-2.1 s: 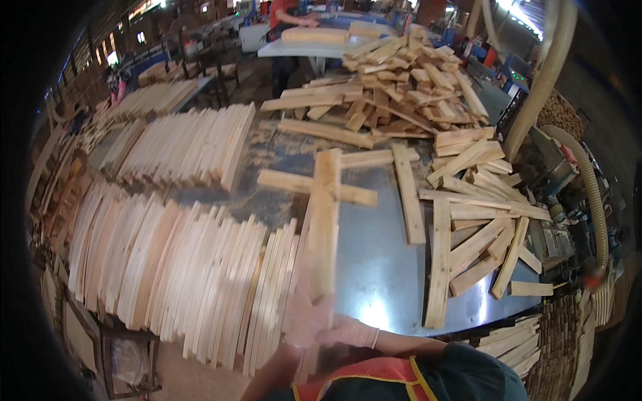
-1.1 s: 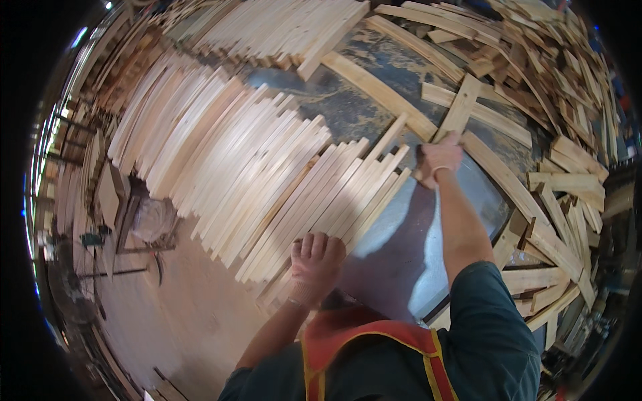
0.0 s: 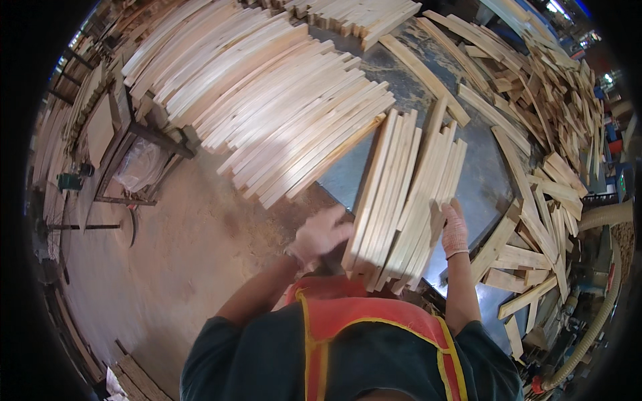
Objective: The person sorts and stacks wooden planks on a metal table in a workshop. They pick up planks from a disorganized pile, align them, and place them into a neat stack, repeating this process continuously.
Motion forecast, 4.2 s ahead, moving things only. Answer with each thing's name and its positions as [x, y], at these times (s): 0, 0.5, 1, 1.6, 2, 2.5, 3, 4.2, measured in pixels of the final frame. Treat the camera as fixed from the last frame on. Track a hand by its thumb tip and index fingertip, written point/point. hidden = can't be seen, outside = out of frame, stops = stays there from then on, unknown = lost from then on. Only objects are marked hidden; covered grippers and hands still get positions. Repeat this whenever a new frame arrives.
bundle of wooden planks: [409, 200] [403, 204] [526, 105] [389, 170] [386, 179] [379, 184] [380, 183] [375, 162]
light wooden slat: hidden hidden hidden hidden hidden hidden [397, 203] [484, 338]
left hand: [354, 230]/[345, 214] [408, 184]/[376, 159] [474, 114]/[449, 53] [329, 168]/[346, 144] [312, 210]/[320, 189] [329, 273]/[326, 258] [360, 265]/[359, 270] [414, 210]/[442, 187]
right hand: [445, 203]/[450, 198] [440, 184]/[441, 185] [535, 155]/[538, 143] [413, 216]/[421, 198] [410, 229]/[423, 212] [398, 213]/[408, 198] [407, 218]/[411, 208] [467, 344]/[488, 340]

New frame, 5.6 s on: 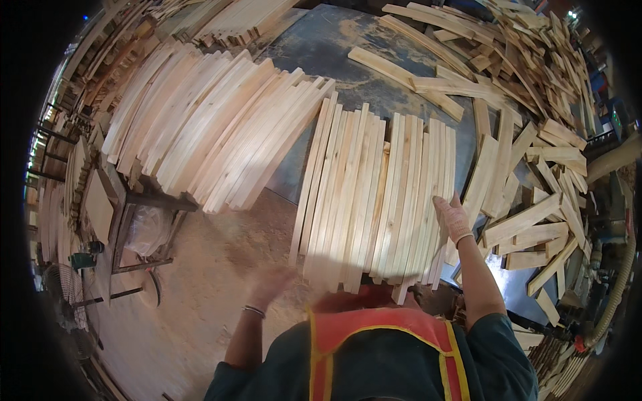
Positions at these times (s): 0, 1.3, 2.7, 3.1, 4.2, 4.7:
bundle of wooden planks: [376, 200] [342, 53] [312, 22] stops
yellowish wooden plank: [405, 79] hidden [343, 27] [363, 18] [361, 31] [355, 37]
long tan wooden plank: [426, 44] [426, 44] [450, 60] [368, 33] [365, 64] [418, 49]
long pale wooden plank: hidden hidden hidden hidden [466, 156] [454, 127]
left hand: [279, 265]/[281, 258] [289, 43]/[298, 47] [288, 33]/[301, 25] [349, 44]/[346, 35] [353, 61]/[354, 44] [406, 66]/[404, 48]
right hand: [438, 196]/[443, 190] [400, 34]/[397, 39] [441, 77]/[446, 80] [354, 50]/[355, 52] [453, 168]/[471, 149] [448, 120]/[463, 118]

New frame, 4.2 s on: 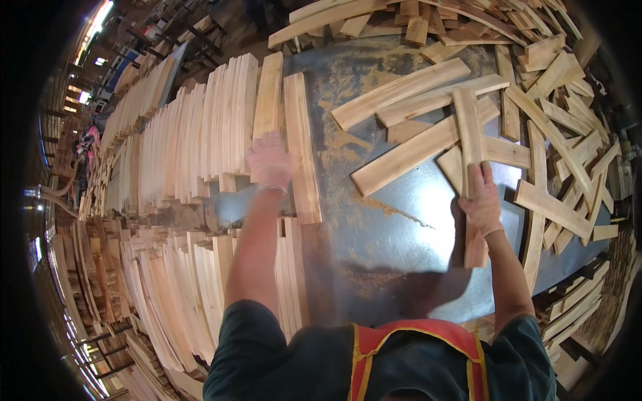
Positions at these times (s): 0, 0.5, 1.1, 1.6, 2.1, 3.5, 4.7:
long tan wooden plank: [302, 147] [341, 82] [335, 175] [328, 287] [205, 322] hidden hidden
light wooden plank: [401, 92] [401, 92] [356, 168] [336, 277] [302, 293] hidden hidden
long pale wooden plank: [471, 172] [446, 164] [430, 192] [344, 275] [316, 290] hidden hidden
pale wooden plank: hidden hidden hidden hidden hidden [402, 168] [307, 339]
broad wooden plank: hidden hidden hidden hidden hidden [436, 256] [322, 307]
short wooden plank: hidden hidden hidden hidden hidden [518, 271] [548, 265]
left hand: [288, 155]/[273, 133] [345, 118]/[326, 94] [325, 237]/[327, 210] [351, 359]/[332, 330] [245, 360]/[231, 346] [353, 216]/[329, 185] [336, 328]/[317, 311]
right hand: [465, 202]/[473, 167] [438, 178]/[449, 146] [430, 212]/[425, 173] [341, 305]/[347, 272] [343, 317]/[340, 297] [487, 289]/[504, 257] [339, 320]/[336, 305]

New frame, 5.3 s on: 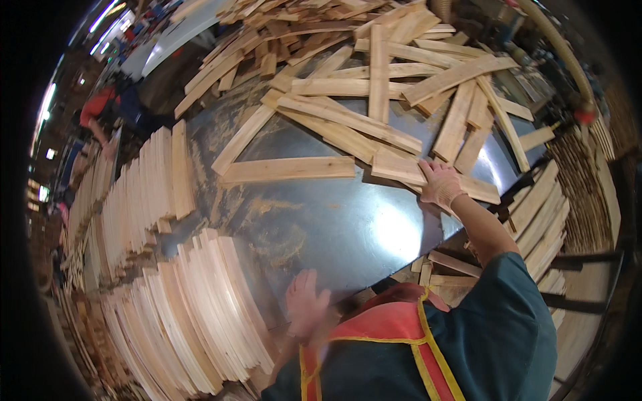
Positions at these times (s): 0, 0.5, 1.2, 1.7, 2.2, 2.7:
short wooden plank: [434, 177] [324, 224] [255, 286] [258, 294] stops
tan wooden plank: [288, 169] [298, 230] [249, 293] stops
knotty wooden plank: hidden hidden hidden [286, 151] [278, 207] [260, 273]
yellowish knotty wooden plank: hidden hidden hidden [307, 114] [281, 145] [291, 245]
left hand: [326, 291]/[313, 270] [316, 234]/[322, 230] [282, 318]/[253, 309] [307, 290]/[283, 272] [296, 254]/[297, 245] [298, 327]/[295, 319]
right hand: [426, 195]/[422, 163] [324, 239]/[321, 216] [254, 287]/[257, 278] [335, 191]/[336, 163] [276, 161]/[286, 158] [300, 248]/[297, 232]

